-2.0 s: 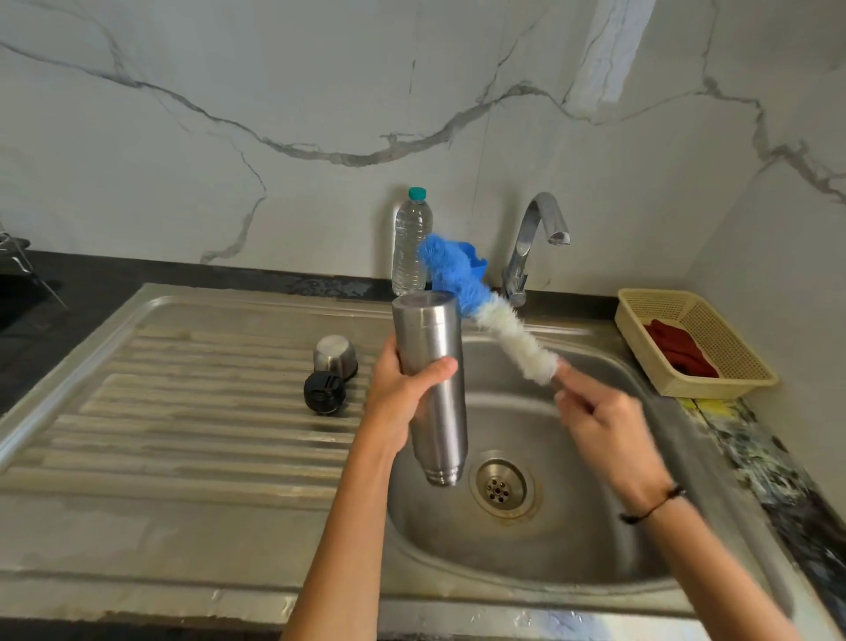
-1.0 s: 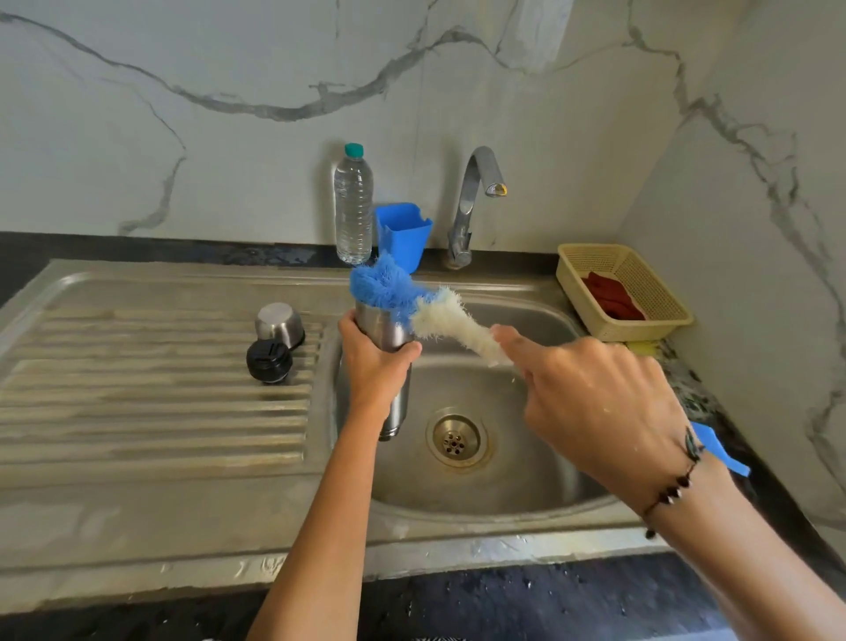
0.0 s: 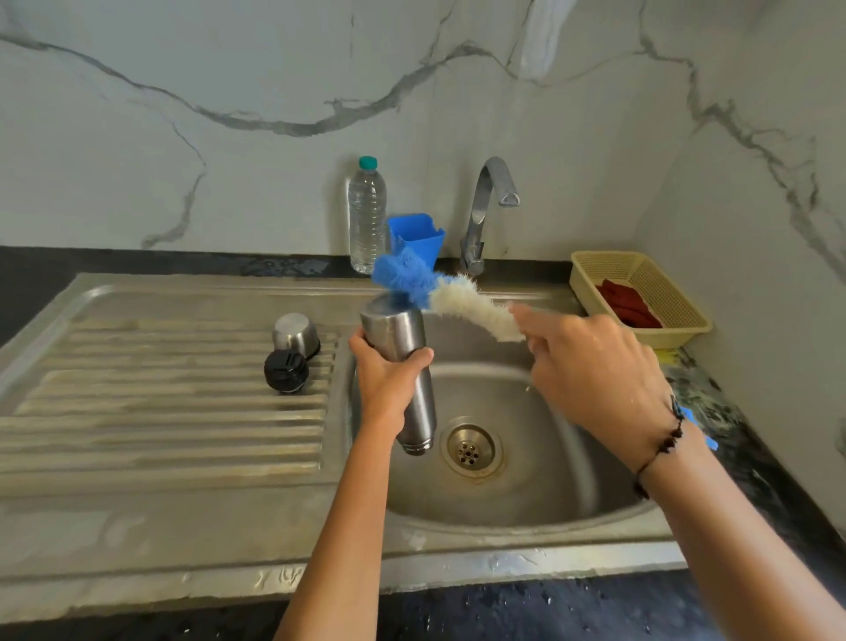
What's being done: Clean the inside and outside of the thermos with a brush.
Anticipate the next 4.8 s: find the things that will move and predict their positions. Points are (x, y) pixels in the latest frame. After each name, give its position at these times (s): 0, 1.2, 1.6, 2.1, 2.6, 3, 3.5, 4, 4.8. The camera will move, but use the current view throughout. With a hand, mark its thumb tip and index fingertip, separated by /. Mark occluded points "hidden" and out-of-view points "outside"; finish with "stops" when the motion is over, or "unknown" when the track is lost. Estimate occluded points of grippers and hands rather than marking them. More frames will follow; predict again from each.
stainless steel thermos body: (403, 373) (385, 336) (384, 323) (340, 314) (282, 315) (270, 294) (312, 298) (322, 291) (339, 292)
blue and white bottle brush: (473, 305) (442, 183) (446, 189) (436, 295) (434, 386) (423, 383) (467, 374) (452, 376) (475, 372)
left hand: (431, 349)/(380, 325) (337, 297)/(353, 305) (358, 299)/(371, 303) (318, 299)/(347, 300) (266, 308)/(320, 308) (252, 296)/(311, 314) (306, 299)/(348, 313) (308, 311)/(378, 358) (321, 310)/(357, 316)
right hand: (543, 332)/(500, 287) (463, 145)/(466, 155) (479, 160)/(478, 177) (490, 334)/(462, 305) (483, 418)/(458, 387) (487, 395)/(457, 360) (517, 382)/(480, 355) (496, 379)/(462, 359) (518, 372)/(485, 345)

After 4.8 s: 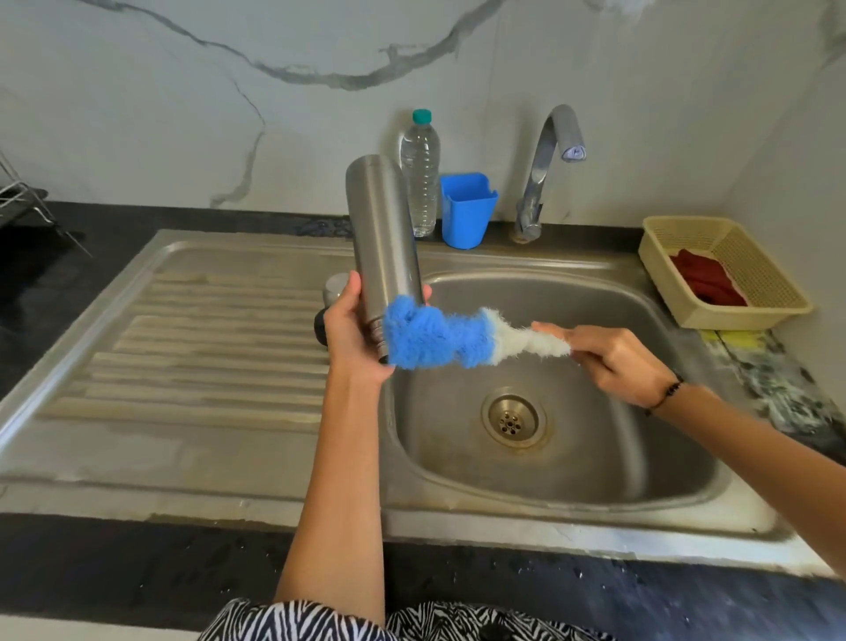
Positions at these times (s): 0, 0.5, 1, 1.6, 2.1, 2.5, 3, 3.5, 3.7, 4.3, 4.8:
stainless steel thermos body: (385, 251) (403, 251) (377, 266) (376, 257) (384, 263) (344, 267) (203, 285) (195, 346) (185, 351) (187, 358) (183, 360)
blue and white bottle brush: (521, 341) (504, 341) (539, 336) (533, 341) (531, 346) (519, 336) (435, 312) (389, 325) (389, 326) (396, 329) (448, 316)
left hand: (366, 269)/(402, 277) (370, 268)/(408, 307) (360, 267)/(397, 265) (359, 260)/(404, 265) (367, 268)/(420, 268) (319, 261)/(377, 257) (277, 327)/(193, 302) (261, 377)/(167, 366) (259, 378)/(158, 368) (266, 400)/(183, 385) (389, 344)/(364, 367)
right hand: (569, 344)/(534, 313) (549, 351)/(520, 318) (582, 349)/(551, 329) (570, 351)/(542, 314) (569, 352)/(539, 316) (553, 351)/(530, 314) (483, 346)/(468, 312) (450, 363)/(427, 329) (452, 363)/(430, 330) (458, 367)/(438, 332) (498, 357)/(485, 322)

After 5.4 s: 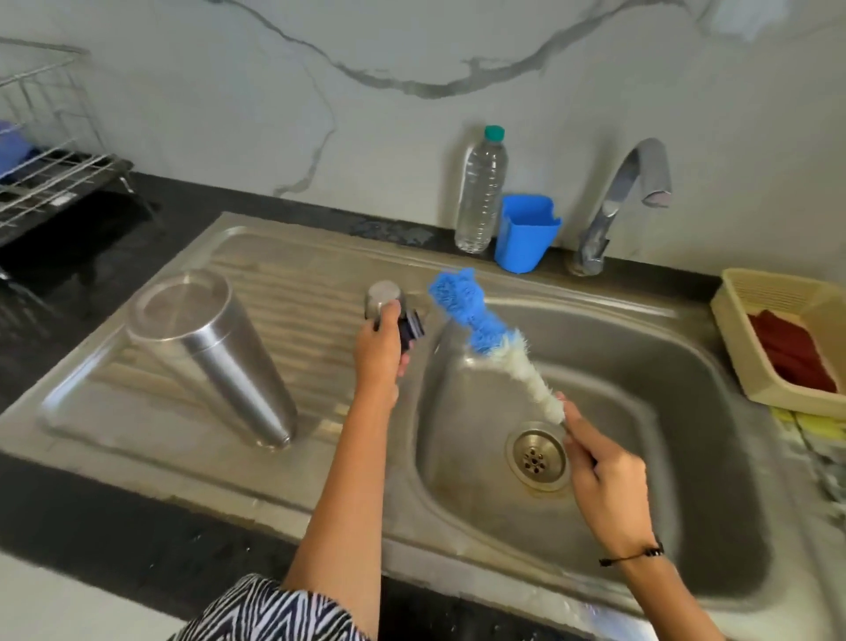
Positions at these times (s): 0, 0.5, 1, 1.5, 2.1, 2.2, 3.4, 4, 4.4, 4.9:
blue and white bottle brush: (525, 373) (540, 384) (543, 387) (524, 386) (512, 376) (514, 371) (524, 387) (523, 380) (530, 381) (532, 396)
black thermos stopper: (403, 326) (445, 314) (434, 316) (429, 329) (418, 308) (425, 307) (422, 326) (440, 322) (449, 323) (431, 326)
left hand: (394, 304)/(405, 327) (433, 289)/(453, 310) (419, 295)/(440, 315) (417, 308)/(434, 323) (423, 303)/(414, 288) (433, 305)/(420, 284) (424, 323)/(421, 300) (442, 321)/(435, 298) (449, 330)/(441, 299) (437, 335)/(427, 303)
right hand: (565, 442)/(559, 395) (578, 457)/(556, 429) (591, 452)/(569, 419) (569, 448)/(551, 410) (567, 439)/(547, 461) (564, 435)/(563, 461) (579, 443)/(581, 468) (572, 437)/(572, 462) (575, 441)/(576, 471) (585, 454)/(573, 483)

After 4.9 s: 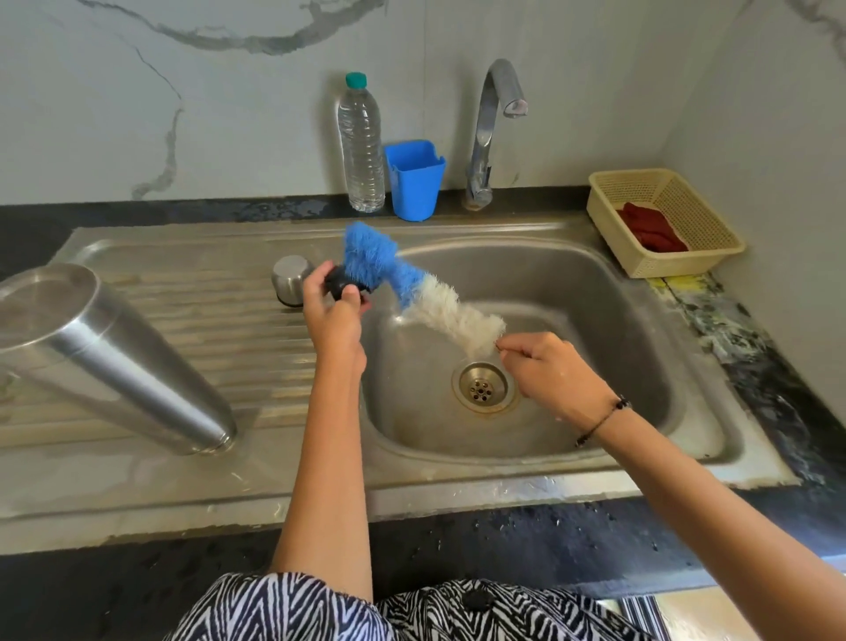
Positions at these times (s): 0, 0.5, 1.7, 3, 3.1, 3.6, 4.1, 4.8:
black thermos stopper: (346, 284) (379, 278) (340, 274) (357, 279) (359, 282) (360, 286) (351, 289) (353, 288)
left hand: (354, 291)/(335, 261) (377, 290)/(368, 251) (346, 271)/(340, 266) (348, 273)/(352, 260) (350, 276)/(353, 261) (343, 285)/(350, 263) (330, 263)/(345, 256) (328, 273)/(345, 265)
right hand: (512, 352)/(508, 378) (517, 343)/(496, 360) (504, 363)/(507, 390) (500, 361)/(497, 376) (499, 358)/(491, 371) (501, 361)/(495, 377) (497, 369)/(491, 389) (495, 362)/(487, 377)

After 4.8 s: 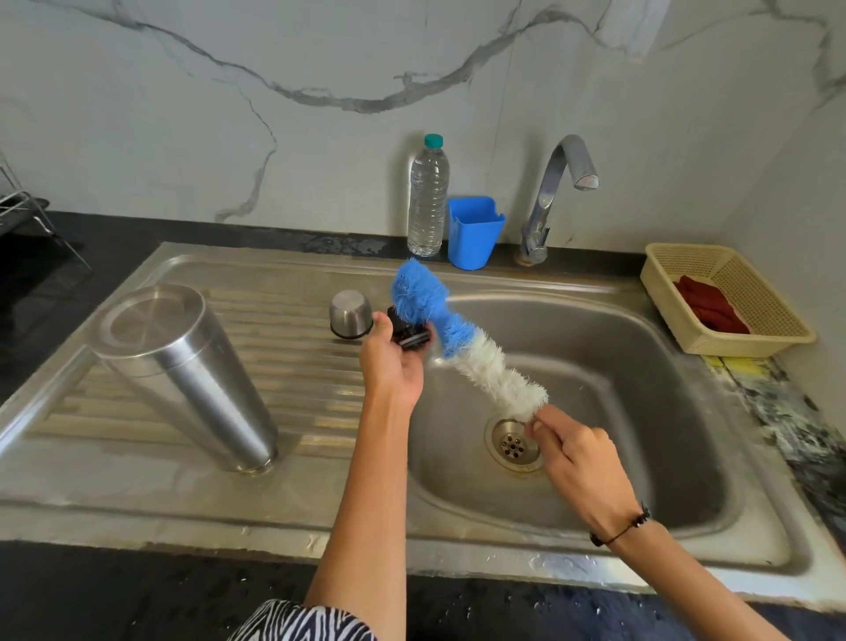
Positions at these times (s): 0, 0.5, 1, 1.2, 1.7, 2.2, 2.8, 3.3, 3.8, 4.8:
blue and white bottle brush: (496, 374) (513, 370) (490, 375) (505, 363) (504, 361) (513, 358) (509, 353) (507, 339) (517, 354) (490, 367)
black thermos stopper: (407, 329) (404, 311) (414, 301) (402, 313) (402, 309) (410, 302) (395, 312) (412, 304) (409, 311) (384, 314)
left hand: (386, 313)/(403, 307) (387, 301)/(406, 296) (403, 310)/(408, 295) (390, 312)/(400, 298) (398, 292)/(412, 284) (400, 311)/(411, 295) (397, 311)/(398, 294) (415, 304)/(402, 279) (414, 311)/(400, 282) (377, 311)/(383, 289)
right hand: (542, 424)/(534, 438) (553, 422)/(538, 435) (553, 429)/(550, 430) (557, 427)/(556, 425) (558, 414)/(543, 417) (566, 413)/(556, 423) (569, 419)/(561, 411) (563, 403)/(552, 399) (565, 401)/(551, 399) (539, 420)/(525, 433)

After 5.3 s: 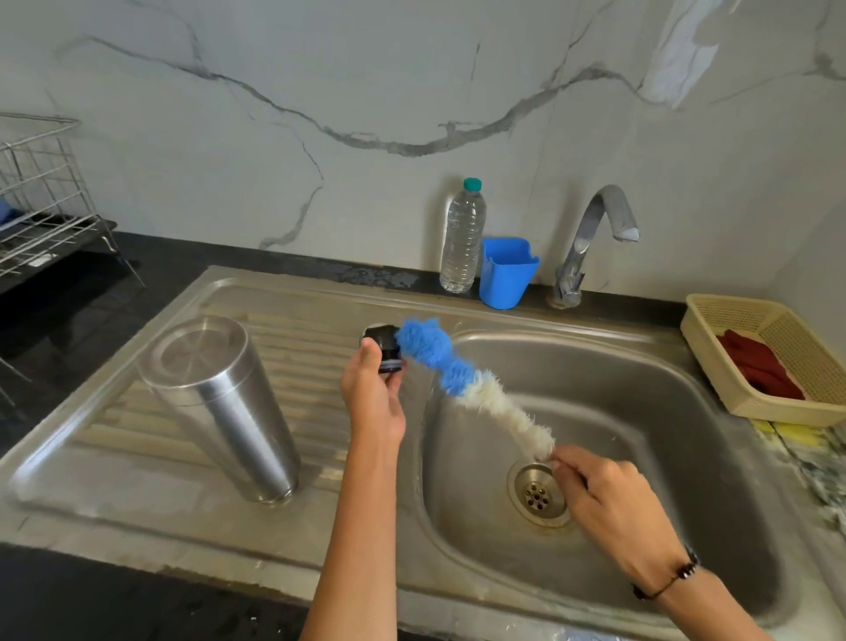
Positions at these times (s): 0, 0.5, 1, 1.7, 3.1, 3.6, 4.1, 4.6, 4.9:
blue and white bottle brush: (505, 411) (477, 390) (461, 389) (486, 363) (531, 238) (543, 232) (536, 373) (521, 394) (498, 414)
black thermos stopper: (383, 348) (360, 365) (342, 394) (342, 401) stops
small steel thermos cup lid: (378, 348) (378, 348) (378, 348) (385, 337) (489, 340) (472, 346) (429, 348) (439, 364) (426, 340)
left hand: (373, 341)/(384, 341) (378, 372)/(351, 352) (358, 403)/(326, 385) (399, 348)/(368, 314) (494, 331)/(486, 331) (476, 336)/(468, 339) (415, 335)/(428, 341) (435, 344)/(438, 357) (409, 328)/(432, 332)
right hand: (555, 468)/(535, 469) (524, 434)/(503, 433) (507, 431)/(489, 437) (527, 410)/(509, 409) (543, 210)/(546, 207) (576, 202)/(574, 213) (573, 420)/(559, 375) (594, 417)/(567, 391) (547, 450)/(573, 460)

